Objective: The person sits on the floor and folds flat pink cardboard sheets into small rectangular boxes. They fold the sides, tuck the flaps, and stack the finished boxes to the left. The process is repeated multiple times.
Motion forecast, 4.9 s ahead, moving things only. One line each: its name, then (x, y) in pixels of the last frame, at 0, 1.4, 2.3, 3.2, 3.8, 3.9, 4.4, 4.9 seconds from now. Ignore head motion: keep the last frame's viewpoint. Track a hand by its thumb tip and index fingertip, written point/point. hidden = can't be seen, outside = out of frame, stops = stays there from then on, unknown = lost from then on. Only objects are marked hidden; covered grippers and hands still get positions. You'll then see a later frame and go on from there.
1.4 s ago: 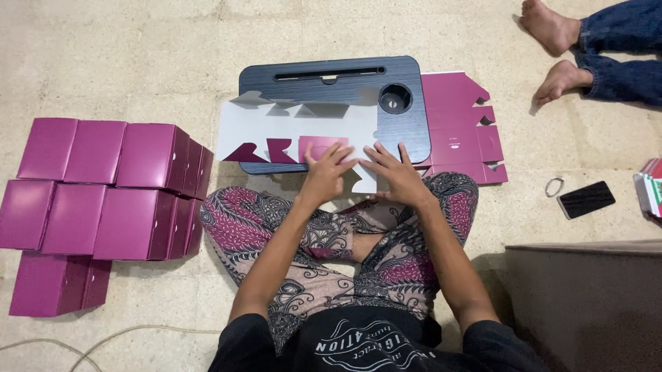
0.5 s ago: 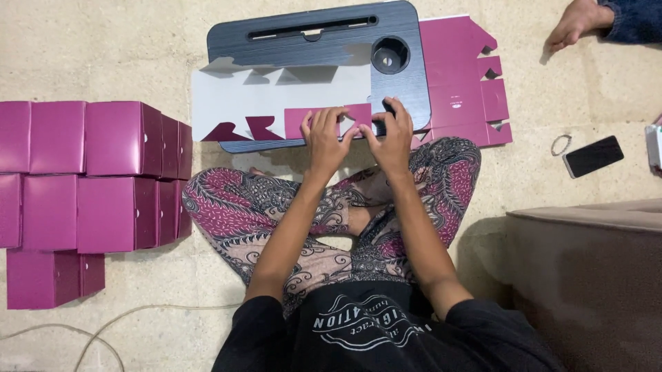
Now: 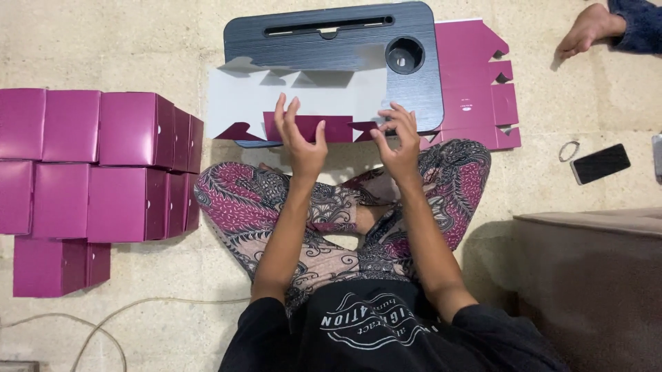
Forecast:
pink cardboard folding box: (298, 101) (347, 218) (346, 236) (377, 253) (372, 266) (371, 267) (357, 250) (344, 233)
left hand: (320, 121)/(296, 97) (350, 238)/(338, 205) (375, 257)/(357, 229) (382, 264)/(366, 231) (385, 269)/(376, 240) (383, 265)/(378, 239) (353, 250)/(346, 232) (326, 263)/(299, 232)
right hand: (372, 127)/(379, 133) (386, 211)/(416, 219) (404, 239)/(422, 248) (411, 264)/(437, 259) (393, 297)/(401, 260) (402, 292)/(398, 255) (394, 250)/(401, 256) (380, 237)/(382, 241)

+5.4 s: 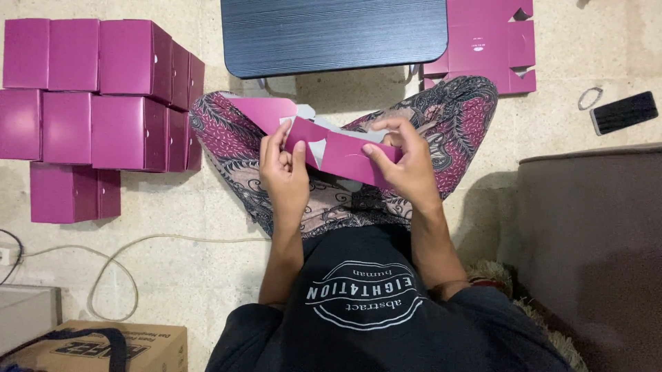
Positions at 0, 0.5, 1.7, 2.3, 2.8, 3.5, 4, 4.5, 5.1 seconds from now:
pink cardboard folding box: (323, 143) (331, 139) outside outside outside (324, 58) (326, 80) (332, 81) (323, 96)
left hand: (299, 144)/(288, 122) (328, 158)/(316, 133) (323, 125)/(309, 101) (309, 53)/(301, 55) (304, 45)/(286, 53) (292, 63)/(275, 72) (305, 81)/(301, 80) (325, 99)/(322, 97) (304, 120)/(288, 88)
right hand: (364, 142)/(370, 120) (358, 162)/(362, 149) (275, 42)/(268, 3) (331, 50)/(313, 15) (323, 38)/(313, 23) (337, 88)/(310, 37) (335, 101)/(305, 54) (332, 111)/(309, 75) (344, 113)/(321, 87)

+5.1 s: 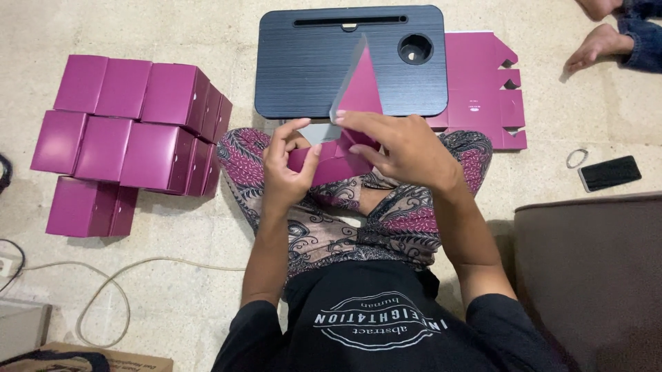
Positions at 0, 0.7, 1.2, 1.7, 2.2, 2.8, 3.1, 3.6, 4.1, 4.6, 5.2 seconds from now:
pink cardboard folding box: (339, 132) (342, 134) (337, 134) (340, 140) (340, 141) (341, 132) (312, 94) (335, 84) (346, 174) (356, 225) (359, 239)
left hand: (322, 151)/(311, 124) (321, 150)/(313, 126) (329, 155)/(320, 133) (335, 160)/(327, 139) (334, 159)/(323, 141) (329, 156)/(320, 141) (339, 132)/(337, 134) (361, 121)/(357, 130) (321, 116)/(314, 95) (331, 167)/(341, 155) (327, 177)/(342, 166)
right hand: (356, 148)/(338, 125) (352, 133)/(369, 124) (348, 141)/(348, 137) (352, 155)/(343, 156) (356, 160)/(348, 161) (349, 157)/(348, 147) (358, 125)/(388, 86) (376, 84)/(369, 78) (386, 127)/(382, 123) (378, 163)/(366, 150) (377, 176)/(367, 168)

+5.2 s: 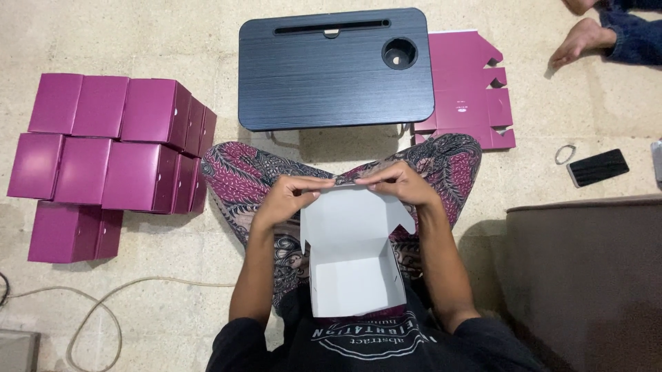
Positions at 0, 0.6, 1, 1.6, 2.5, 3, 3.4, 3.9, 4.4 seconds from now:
pink cardboard folding box: (354, 256) (357, 258) (351, 247) (349, 248) (327, 97) (338, 62) (338, 64) (329, 66) (320, 69)
left hand: (318, 195)/(333, 183) (331, 195)/(331, 191) (333, 195)/(327, 176) (330, 200)/(324, 184) (298, 56)/(288, 49) (312, 27)/outside (299, 77)/(287, 67) (300, 79)/(286, 71) (280, 77)/(286, 76)
right hand: (369, 190)/(359, 183) (371, 206)/(364, 198) (365, 192)/(375, 201) (355, 199)/(357, 180) (386, 73)/(390, 80) (386, 48)/(390, 60) (368, 40)/(384, 10) (357, 47)/(373, 23) (362, 45)/(378, 64)

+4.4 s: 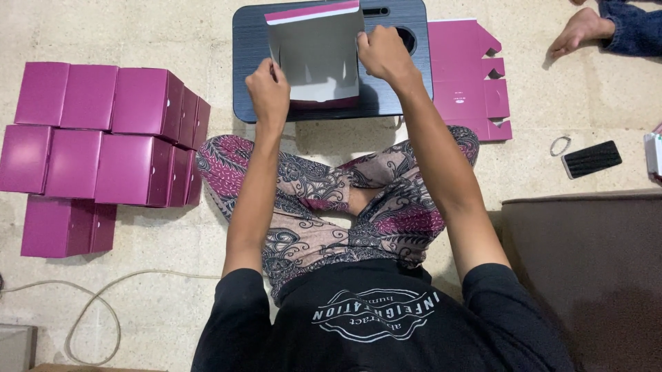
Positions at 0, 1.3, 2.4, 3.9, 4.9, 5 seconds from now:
pink cardboard folding box: (319, 60) (318, 75) (323, 80) (330, 81) (319, 82) (329, 76)
left hand: (277, 67)/(282, 67) (282, 81)/(283, 78) (301, 84)/(278, 43) (304, 102)/(294, 87) (305, 99)/(270, 72) (303, 104)/(290, 86)
right hand: (361, 34)/(378, 55) (356, 72)/(359, 73) (352, 61)/(348, 49) (368, 65)/(351, 55) (323, 86)/(312, 61) (306, 89)/(284, 74)

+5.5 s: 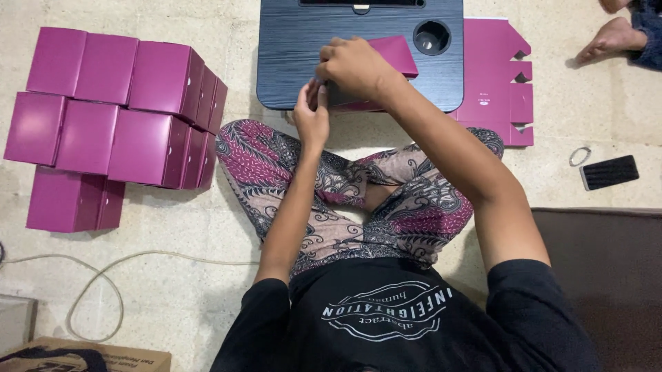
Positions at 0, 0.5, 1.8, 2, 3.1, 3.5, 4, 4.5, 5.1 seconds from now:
pink cardboard folding box: (367, 72) (372, 71) (375, 74) (375, 73) (343, 124) (133, 223) (7, 219) (3, 206) (22, 174)
left hand: (323, 88)/(315, 78) (337, 93)/(322, 75) (347, 101)/(351, 77) (347, 100)/(350, 83) (317, 148)/(286, 117) (139, 255)/(138, 245) (16, 245)/(26, 252) (21, 229)/(27, 223) (151, 170)/(126, 166)
right hand: (324, 81)/(327, 77) (327, 78)/(325, 70) (361, 105)/(346, 77) (362, 105)/(348, 77) (378, 129)/(381, 99) (341, 156)/(329, 144) (357, 150)/(351, 145) (352, 150)/(348, 141) (370, 165)/(363, 159)

